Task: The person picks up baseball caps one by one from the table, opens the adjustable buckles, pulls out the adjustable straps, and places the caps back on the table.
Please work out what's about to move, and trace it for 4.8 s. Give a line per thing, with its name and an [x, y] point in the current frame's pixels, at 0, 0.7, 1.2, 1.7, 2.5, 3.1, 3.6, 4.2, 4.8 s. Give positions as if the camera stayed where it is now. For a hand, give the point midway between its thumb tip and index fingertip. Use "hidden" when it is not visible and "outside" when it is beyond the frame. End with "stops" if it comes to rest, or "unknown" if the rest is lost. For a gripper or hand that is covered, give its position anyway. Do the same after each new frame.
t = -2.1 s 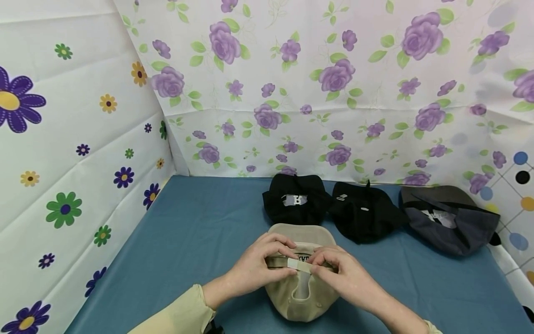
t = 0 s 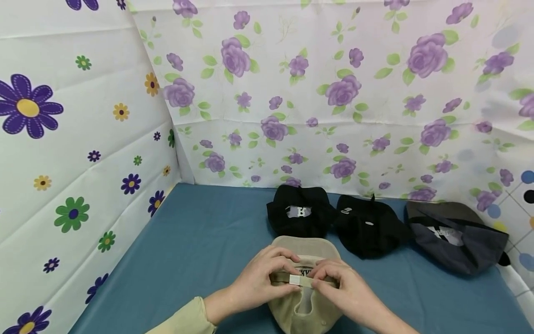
left hand: [295, 278] [295, 279] [295, 280] [293, 279] [284, 273] [280, 271] [279, 271] stops
right hand: [307, 279] [307, 280] [309, 282] [309, 281] [319, 277] [324, 277] [328, 278] [330, 278] [334, 275]

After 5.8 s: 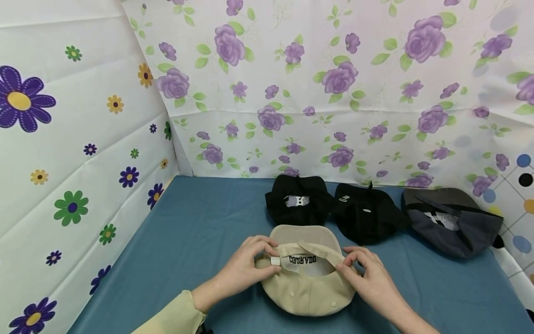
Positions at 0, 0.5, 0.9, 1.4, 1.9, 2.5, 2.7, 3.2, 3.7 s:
beige baseball cap: [307, 271] [308, 273] [309, 274] [309, 274] [294, 276] [245, 260] [231, 246] [223, 214] hidden
left hand: [277, 261] [277, 252] [267, 245] [275, 259] [260, 264] [214, 243] [200, 231] [195, 203] unknown
right hand: [334, 260] [336, 253] [341, 259] [336, 263] [324, 269] [281, 258] [280, 255] [287, 247] unknown

